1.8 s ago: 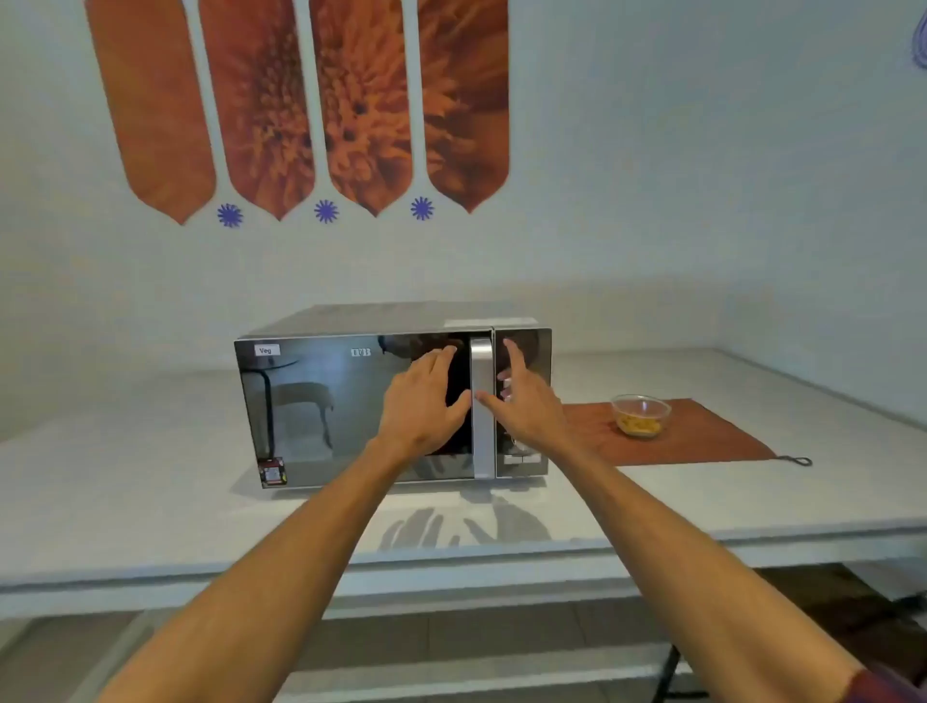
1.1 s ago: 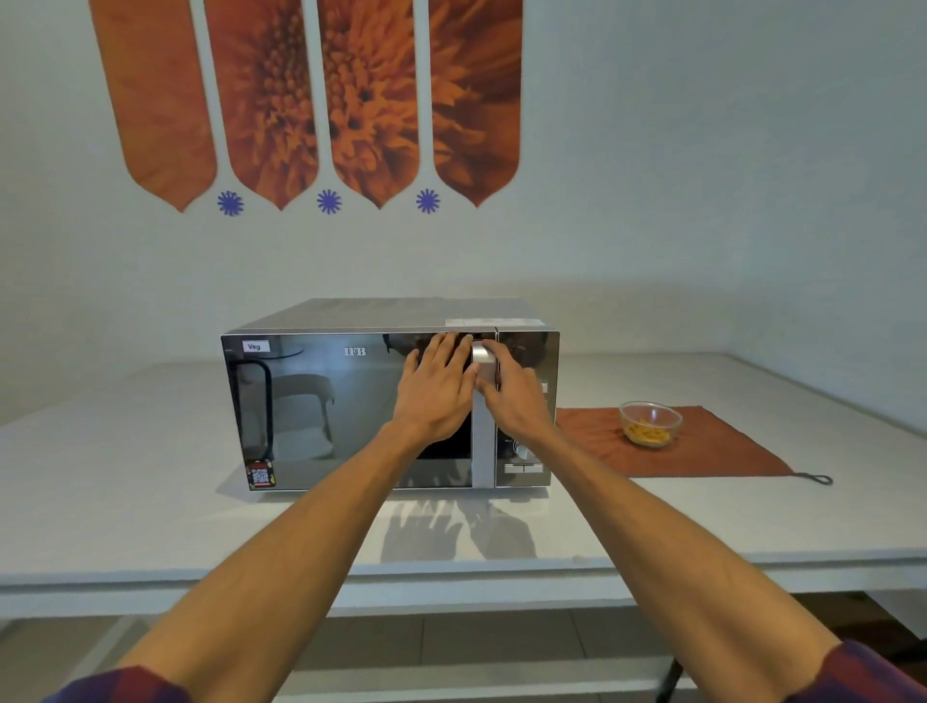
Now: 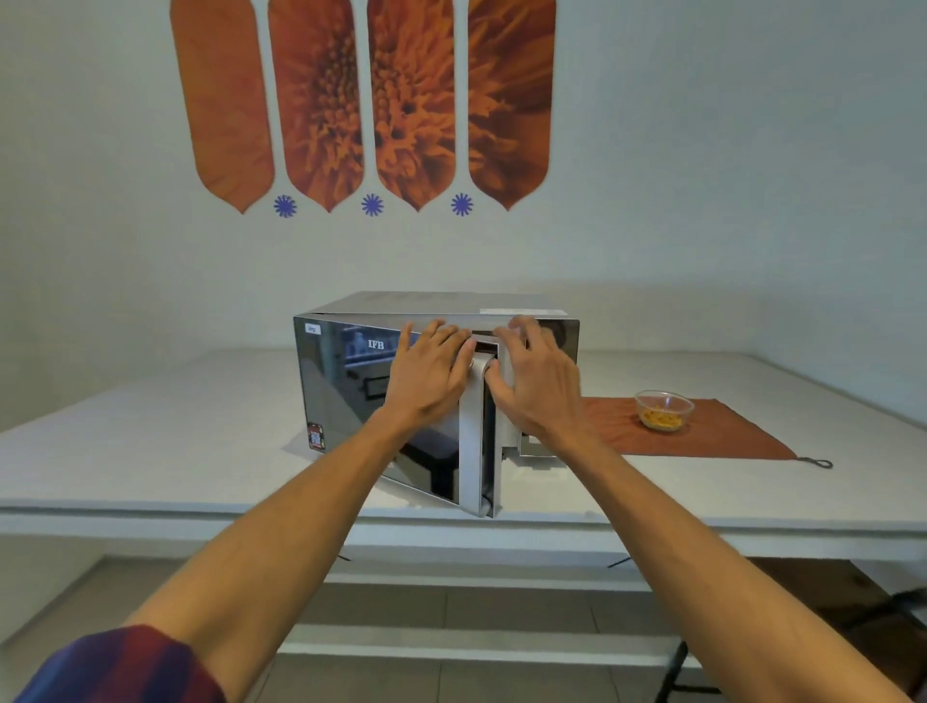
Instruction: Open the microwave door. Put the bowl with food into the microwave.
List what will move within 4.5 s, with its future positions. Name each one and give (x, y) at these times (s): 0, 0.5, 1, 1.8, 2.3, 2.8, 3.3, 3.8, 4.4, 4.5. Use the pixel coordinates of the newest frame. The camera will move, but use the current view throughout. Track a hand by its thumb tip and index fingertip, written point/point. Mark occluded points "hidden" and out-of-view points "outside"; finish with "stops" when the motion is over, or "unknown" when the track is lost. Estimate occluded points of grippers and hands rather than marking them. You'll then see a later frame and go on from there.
microwave door with silver handle: (391, 412) (348, 445) (286, 473) (238, 455) stops
glass bowl with yellow food: (663, 412) (663, 412) (663, 412) (663, 412) (663, 412) (663, 412) (664, 409) (663, 408) (654, 419) (645, 421)
left hand: (466, 343)/(465, 332) (392, 358)/(378, 384) (290, 389)/(253, 417) (563, 431)/(547, 394) (651, 414)/(641, 407) (638, 404)/(630, 398) (640, 388)/(641, 398) (639, 390)/(641, 398) (627, 404)/(623, 403) (617, 405)/(613, 400)
right hand: (491, 362)/(497, 334) (431, 386)/(437, 348) (378, 444)/(398, 388) (574, 431)/(587, 391) (690, 414)/(693, 397) (684, 411)/(696, 405) (660, 424)/(683, 402) (659, 421)/(679, 396) (648, 441)/(671, 407) (637, 444)/(664, 407)

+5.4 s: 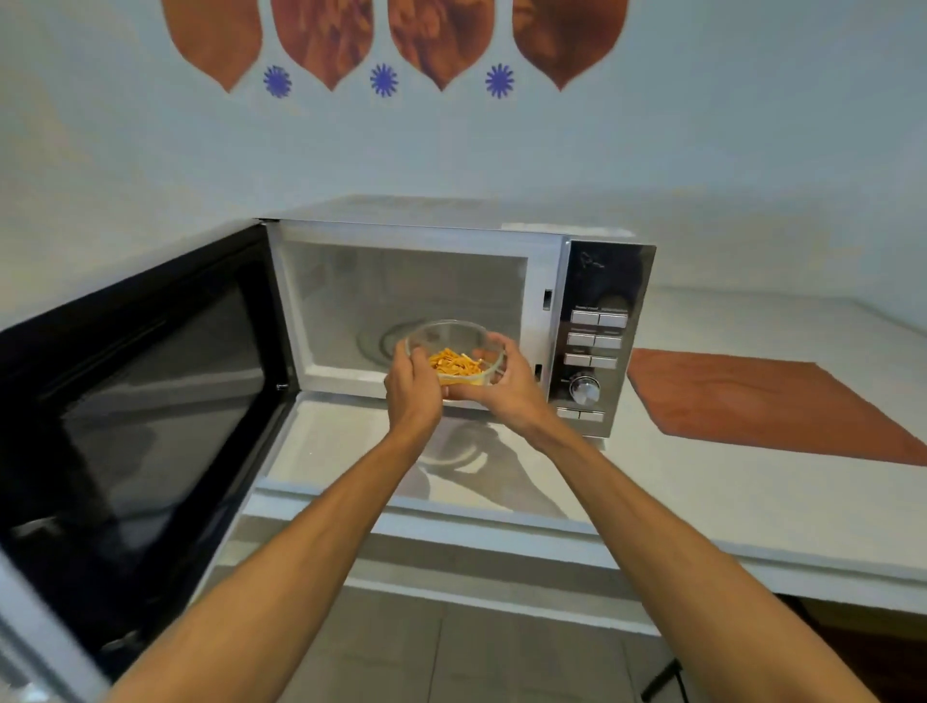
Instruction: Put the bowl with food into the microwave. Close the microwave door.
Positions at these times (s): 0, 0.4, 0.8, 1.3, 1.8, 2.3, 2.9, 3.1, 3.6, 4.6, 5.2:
microwave door with silver handle: (145, 435) (145, 435) (145, 435) (145, 435) (145, 435) (145, 435) (145, 435) (145, 435) (206, 440) (390, 342) (392, 328)
glass bowl with yellow food: (455, 357) (434, 322) (432, 323) (430, 324) (428, 326) (425, 334) (425, 334) (425, 334) (425, 334) hidden hidden
left hand: (411, 346)/(412, 336) (396, 311)/(406, 314) (405, 311)/(413, 314) (405, 316)/(415, 317) (407, 304)/(408, 320) (411, 323)/(389, 297) (262, 282)/(223, 209) (176, 304)/(175, 287) (137, 253)/(130, 281) (423, 297)/(452, 228) (435, 301)/(459, 217)
right hand: (442, 399)/(480, 341) (423, 345)/(461, 304) (415, 328)/(447, 316) (420, 334)/(454, 307) (416, 317)/(467, 294) (427, 330)/(457, 298) (424, 357)/(448, 265) (430, 345)/(459, 247) (428, 330)/(463, 237) (505, 306)/(520, 235) (519, 288)/(531, 230)

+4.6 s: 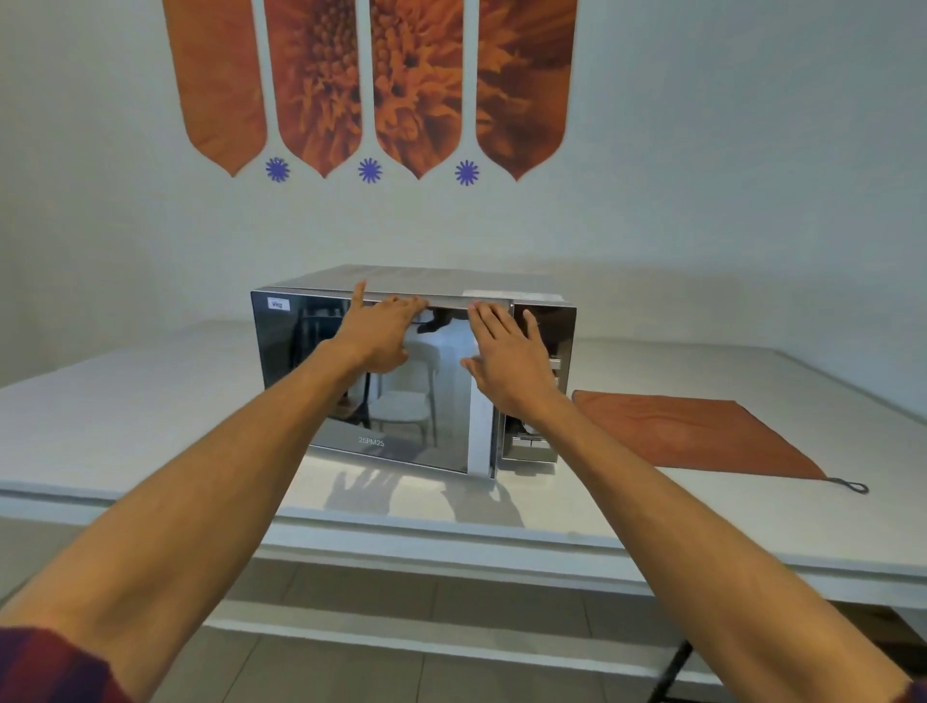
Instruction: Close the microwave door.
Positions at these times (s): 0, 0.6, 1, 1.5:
left hand: (401, 347)/(423, 295) (411, 350)/(429, 287) (410, 350)/(429, 287) (414, 361)/(429, 289)
right hand: (464, 352)/(473, 300) (476, 339)/(484, 296) (531, 358)/(546, 315) (531, 378)/(543, 332)

